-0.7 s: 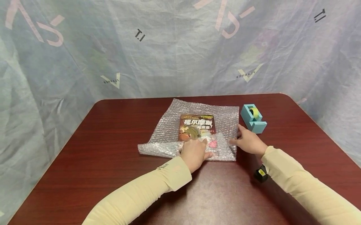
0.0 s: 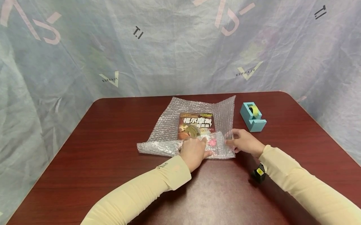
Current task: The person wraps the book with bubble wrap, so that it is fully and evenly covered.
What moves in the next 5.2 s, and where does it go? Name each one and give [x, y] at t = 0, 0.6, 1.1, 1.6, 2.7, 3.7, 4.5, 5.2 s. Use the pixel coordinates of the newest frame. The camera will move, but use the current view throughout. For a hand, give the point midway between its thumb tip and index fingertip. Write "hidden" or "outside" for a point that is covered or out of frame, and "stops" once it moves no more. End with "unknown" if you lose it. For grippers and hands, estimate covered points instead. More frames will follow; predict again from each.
left hand: [209, 147] [209, 146] [208, 147] [208, 148] [210, 149] [208, 147] [185, 141] [147, 134]
right hand: [225, 142] [225, 139] [219, 142] [214, 138] [209, 142] stops

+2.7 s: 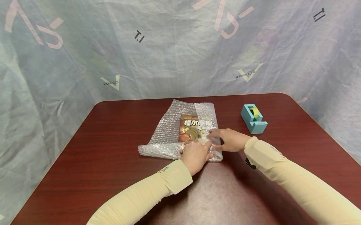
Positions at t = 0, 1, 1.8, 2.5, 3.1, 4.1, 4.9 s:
left hand: [211, 151] [209, 149] [185, 143] [148, 136] [153, 145] [153, 151] [167, 140]

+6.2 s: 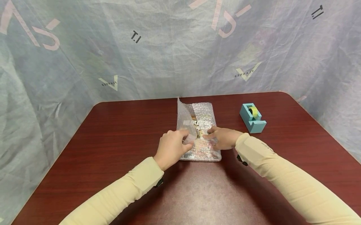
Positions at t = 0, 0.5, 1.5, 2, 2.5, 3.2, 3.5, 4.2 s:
left hand: [190, 145] [198, 150] [203, 155] [198, 146] stops
right hand: [207, 143] [207, 143] [208, 143] [208, 143] [208, 143] [205, 141] [211, 136] [209, 137]

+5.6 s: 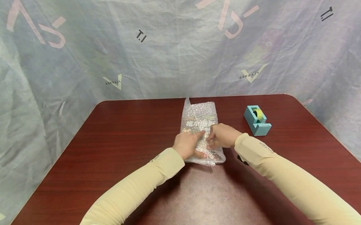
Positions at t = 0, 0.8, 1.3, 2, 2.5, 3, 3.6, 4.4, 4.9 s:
right hand: [208, 147] [209, 146] [209, 146] [209, 146] [210, 143] [212, 127] [215, 107] [209, 112] [207, 117]

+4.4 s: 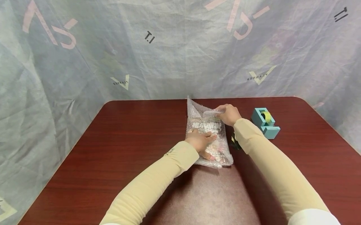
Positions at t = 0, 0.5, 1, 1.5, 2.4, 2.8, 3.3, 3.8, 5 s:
right hand: [216, 114] [214, 118] [213, 126] [206, 133] [209, 132] [211, 128] [211, 132] [214, 133] [215, 133]

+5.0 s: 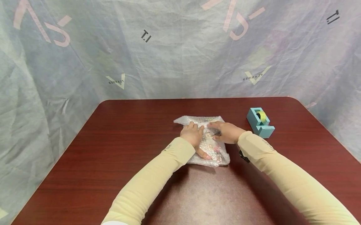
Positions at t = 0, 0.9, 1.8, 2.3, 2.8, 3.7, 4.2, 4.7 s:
right hand: [211, 132] [213, 131] [236, 118] [266, 119] [270, 126] unknown

